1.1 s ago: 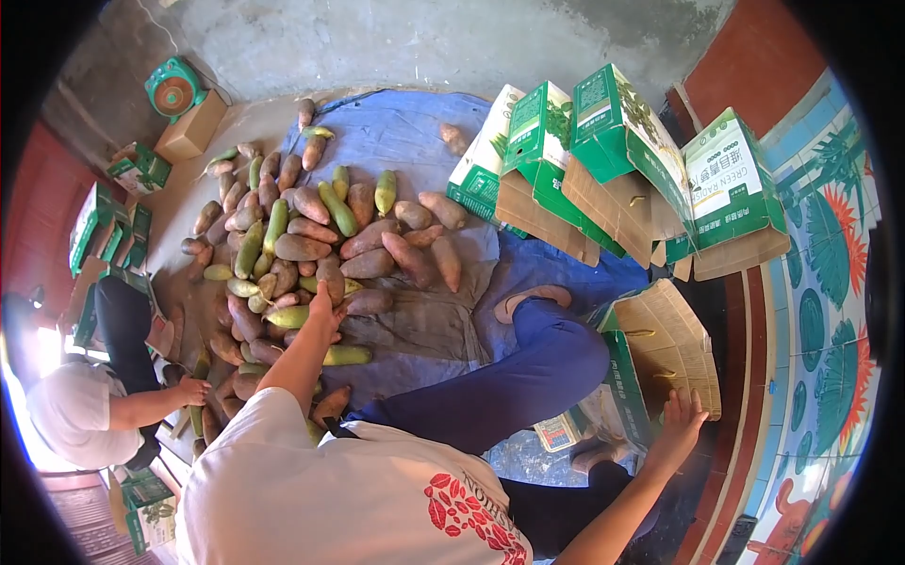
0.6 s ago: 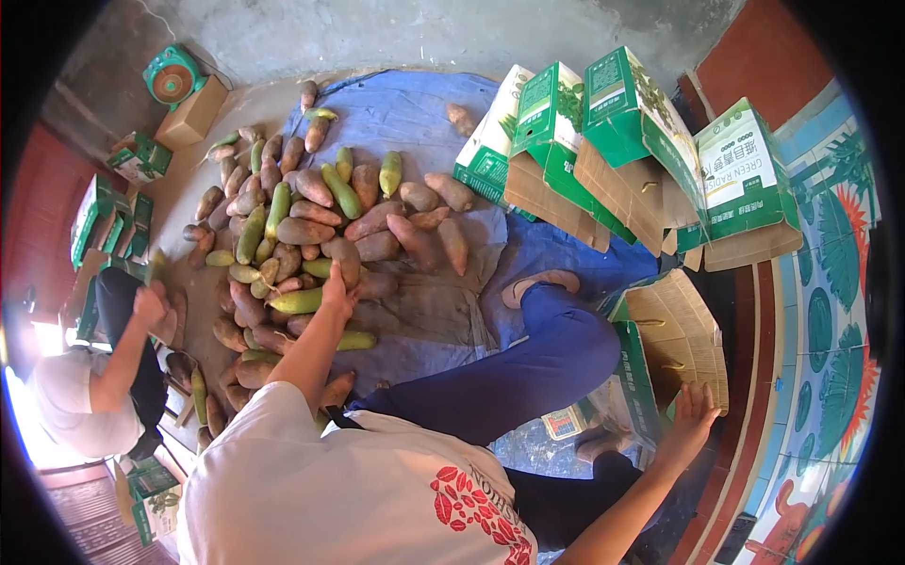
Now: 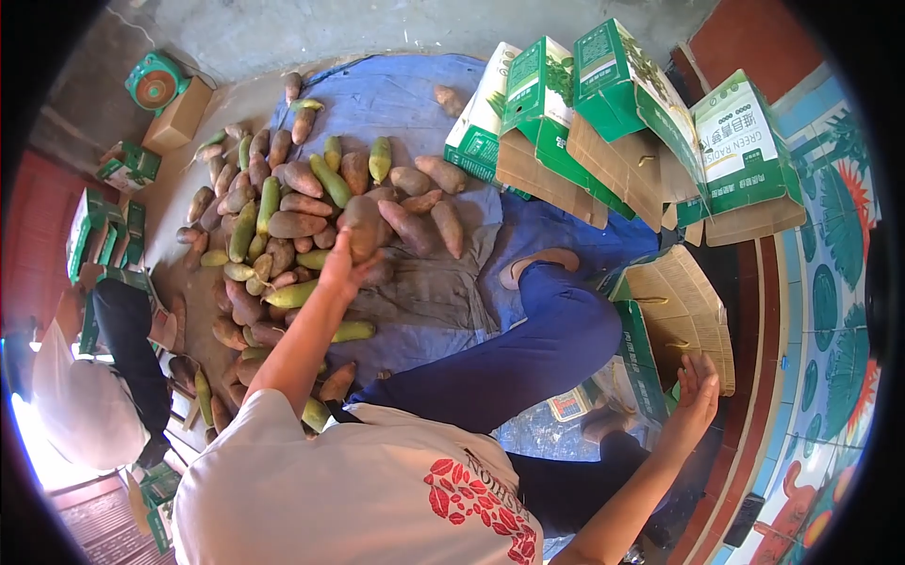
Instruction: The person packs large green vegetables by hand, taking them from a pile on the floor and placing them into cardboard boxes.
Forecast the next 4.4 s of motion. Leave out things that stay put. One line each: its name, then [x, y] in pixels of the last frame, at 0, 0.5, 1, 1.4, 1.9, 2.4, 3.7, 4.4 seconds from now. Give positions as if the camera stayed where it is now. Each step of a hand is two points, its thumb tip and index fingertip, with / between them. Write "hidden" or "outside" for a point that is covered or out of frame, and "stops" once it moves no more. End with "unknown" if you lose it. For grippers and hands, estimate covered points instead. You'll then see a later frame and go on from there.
large brown radish: [362, 229] [631, 348] [690, 370] [675, 384] [706, 364] [539, 324] [359, 293] [363, 299]
left hand: [345, 223]/[361, 229] [616, 346]/[618, 321] [690, 362]/[677, 346] [673, 375]/[678, 351] [497, 240]/[498, 216] [494, 339]/[506, 284] [357, 304]/[339, 274] [360, 294]/[339, 263]
right hand: [715, 375]/[704, 353] [713, 385]/[706, 346] [740, 410]/[728, 372] [728, 395]/[716, 361] [742, 387]/[740, 374] [580, 333]/[604, 296] [401, 427]/[373, 426] [496, 473]/[571, 449]

